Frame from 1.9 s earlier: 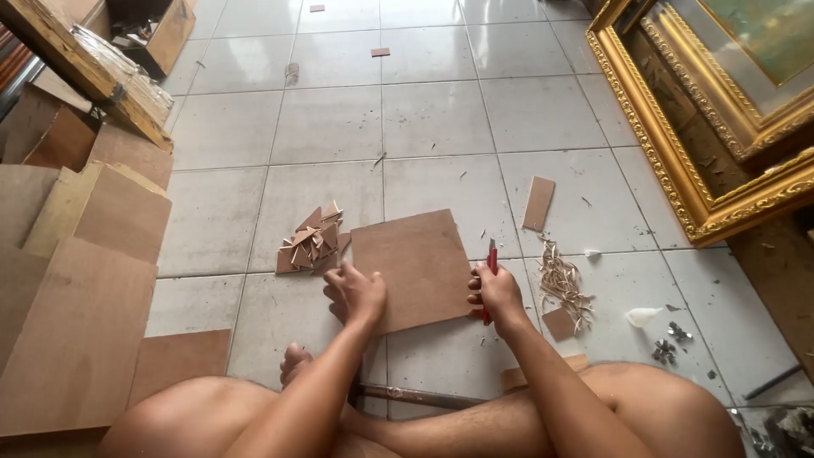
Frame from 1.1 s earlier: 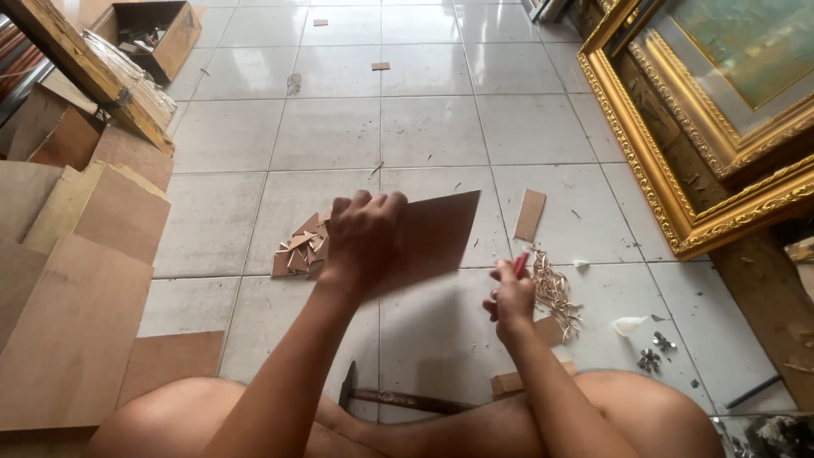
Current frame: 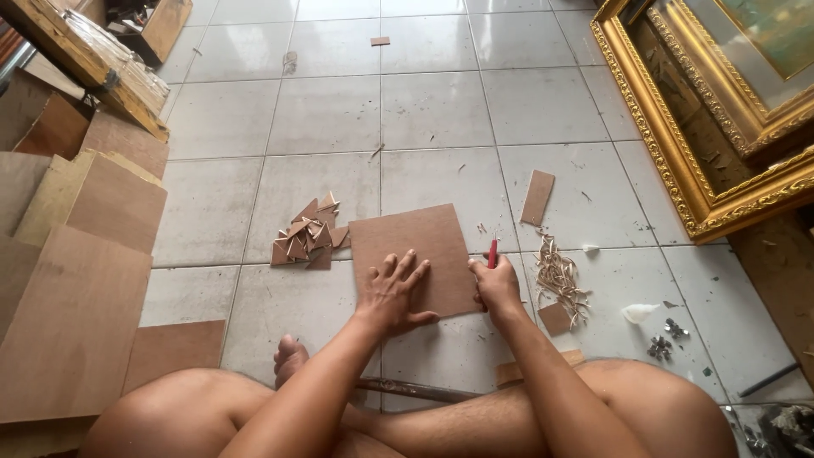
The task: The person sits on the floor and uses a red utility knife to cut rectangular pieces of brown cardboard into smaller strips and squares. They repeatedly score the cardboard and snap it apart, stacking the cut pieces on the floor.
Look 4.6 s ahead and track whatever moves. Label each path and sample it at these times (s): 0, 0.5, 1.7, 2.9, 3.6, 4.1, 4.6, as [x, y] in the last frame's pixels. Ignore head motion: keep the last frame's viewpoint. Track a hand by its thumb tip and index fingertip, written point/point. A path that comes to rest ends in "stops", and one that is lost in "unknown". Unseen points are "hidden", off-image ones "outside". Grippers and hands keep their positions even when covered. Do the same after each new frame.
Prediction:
red utility knife: [492, 257] [477, 259] [430, 205] [432, 210] [431, 214] [432, 208] [431, 205]
right hand: [472, 262]/[483, 259] [469, 267]/[475, 262] [432, 218]/[441, 216] [430, 226]/[446, 221] [436, 229]/[447, 226] [438, 217]/[445, 220] [431, 217]/[443, 215]

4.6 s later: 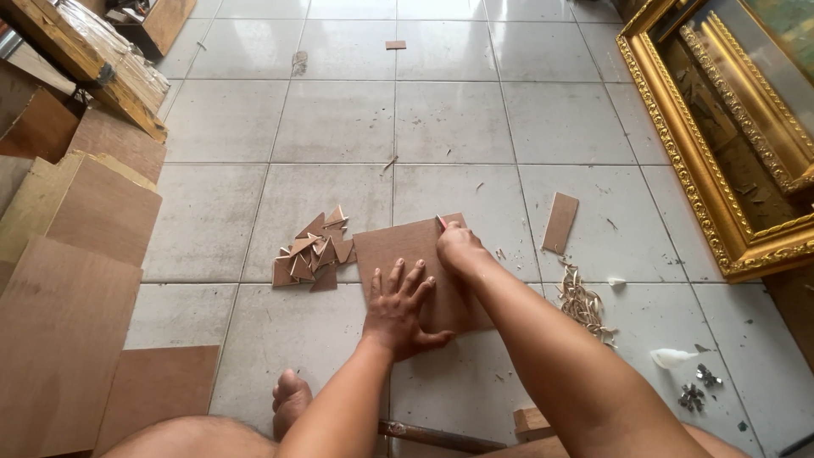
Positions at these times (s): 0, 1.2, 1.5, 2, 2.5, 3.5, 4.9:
red utility knife: [444, 225] [455, 261] [461, 282] [480, 334] [507, 337] [550, 317] hidden
brown cardboard sheet: [420, 276] [420, 276] [420, 276] [420, 276] [420, 276] [429, 276] [403, 292]
left hand: [448, 338]/[433, 282] [447, 338]/[431, 283] [445, 338]/[429, 283] [447, 336]/[429, 281] [444, 334]/[430, 280] [410, 266]/[365, 288] [387, 288]/[353, 283]
right hand: [443, 238]/[455, 235] [456, 277]/[472, 272] [466, 299]/[480, 293] [488, 353]/[497, 348] [502, 345]/[510, 350] [479, 271]/[480, 285] [503, 302]/[519, 273]

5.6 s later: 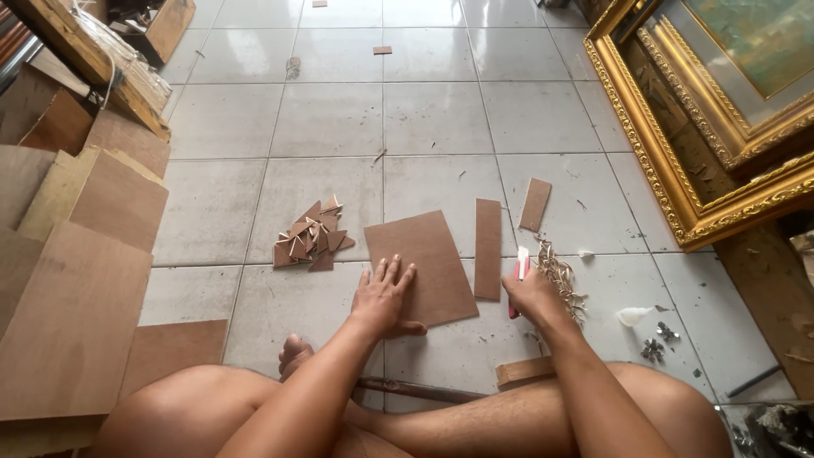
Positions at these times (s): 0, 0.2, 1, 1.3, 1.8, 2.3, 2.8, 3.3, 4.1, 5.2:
red utility knife: [519, 275] [491, 263] [423, 217] [421, 216] [421, 213] [427, 233] [442, 274] [459, 321] [522, 277] [530, 286]
brown cardboard sheet: [420, 270] [419, 270] [414, 263] [414, 263] [414, 263] [414, 263] [414, 263] [414, 263] [420, 270] [417, 253]
left hand: [423, 332]/[413, 268] [422, 329]/[414, 268] [400, 288]/[421, 260] [409, 303]/[417, 259] [425, 318]/[412, 259] [427, 316]/[413, 259] [420, 318]/[413, 259] [424, 317]/[410, 263] [388, 271]/[365, 282] [427, 257]/[406, 260]
right hand: [504, 287]/[509, 301] [483, 280]/[487, 273] [432, 228]/[438, 231] [428, 228]/[436, 229] [428, 223]/[437, 225] [435, 246]/[444, 247] [443, 289]/[457, 283] [460, 333]/[475, 324] [517, 278]/[539, 270] [453, 246]/[445, 273]

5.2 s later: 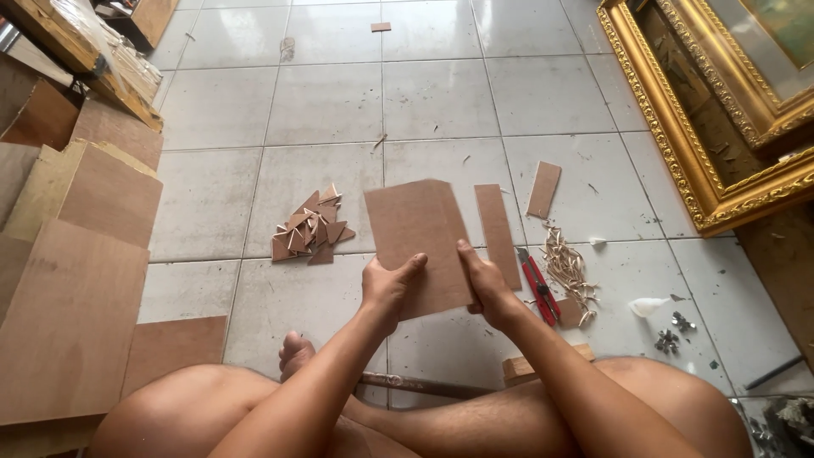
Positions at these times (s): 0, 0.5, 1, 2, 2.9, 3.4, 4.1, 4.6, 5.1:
brown cardboard sheet: [418, 248] [417, 243] [406, 249] [417, 259] [400, 272] [400, 272] [398, 268] [408, 280] [417, 286]
brown cardboard strip: hidden hidden [459, 229] [499, 238] [488, 219] [433, 254] [491, 233] [487, 251] [487, 251]
left hand: [429, 253]/[407, 255] [416, 249]/[406, 255] [415, 249]/[405, 259] [420, 260]/[408, 261] [391, 253]/[366, 241] [406, 253]/[401, 251] [375, 257]/[359, 249] [403, 273]/[392, 275] [416, 261]/[412, 265]
right hand: [457, 240]/[449, 267] [436, 265]/[446, 253] [485, 237]/[501, 231] [509, 240]/[515, 230] [507, 251]/[511, 238] [474, 265]/[472, 270] [506, 248]/[522, 225] [439, 278]/[446, 271] [478, 229]/[465, 240]

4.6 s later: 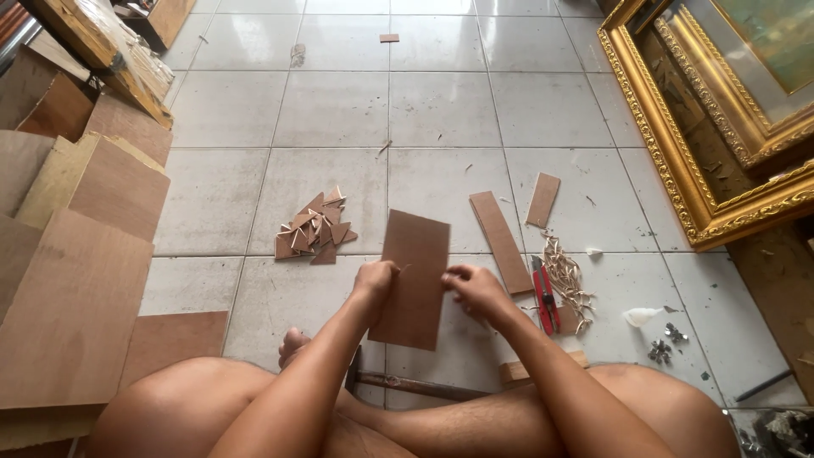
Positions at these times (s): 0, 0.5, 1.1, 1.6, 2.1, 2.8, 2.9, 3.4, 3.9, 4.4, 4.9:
red utility knife: [544, 296] [544, 296] [544, 296] [544, 296] [544, 296] [544, 296] [544, 296] [544, 296] [548, 281] [469, 271] [409, 209]
brown cardboard sheet: [411, 280] [421, 285] [421, 284] [417, 280] [427, 291] [430, 287] [432, 291] [380, 264] [427, 267] [426, 255] [421, 253]
left hand: [406, 273]/[395, 275] [420, 261]/[415, 266] [407, 256]/[398, 266] [410, 251]/[398, 257] [428, 260]/[415, 263] [425, 260]/[416, 265] [430, 262]/[419, 266] [359, 257]/[347, 266] [399, 274]/[386, 255] [421, 302]/[405, 259] [421, 312]/[410, 254]
right hand: [441, 279]/[447, 273] [481, 233]/[467, 244] [475, 239]/[473, 263] [508, 232]/[515, 230] [483, 230]/[483, 248] [477, 231]/[471, 245] [478, 235]/[478, 248] [541, 224]/[538, 254] [533, 287]/[536, 311] [459, 282]/[467, 277] [413, 230]/[426, 224]

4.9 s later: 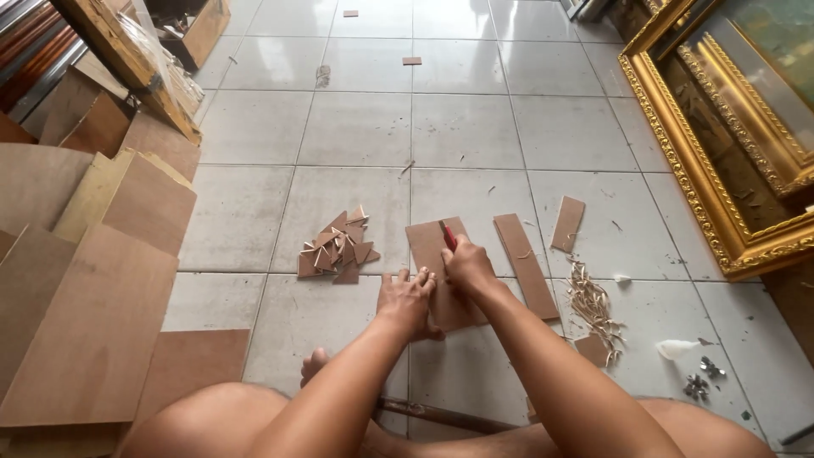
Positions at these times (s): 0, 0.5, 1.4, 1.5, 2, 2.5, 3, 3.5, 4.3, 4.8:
red utility knife: [450, 238] [437, 231] [435, 231] [436, 235] [445, 265] [464, 314] [480, 369] [535, 383] [532, 361] [532, 361]
left hand: [445, 337]/[433, 277] [447, 335]/[433, 277] [446, 330]/[430, 279] [444, 329]/[429, 279] [445, 330]/[430, 281] [446, 328]/[427, 280] [445, 330]/[429, 283] [428, 292]/[400, 297] [473, 269]/[432, 278] [457, 280]/[447, 278]
right hand: [438, 253]/[450, 246] [442, 246]/[448, 239] [433, 248]/[450, 239] [434, 253]/[451, 244] [438, 282]/[458, 272] [461, 327]/[477, 315] [481, 376]/[494, 361] [512, 354]/[533, 362] [477, 268]/[457, 288] [464, 299]/[470, 284]

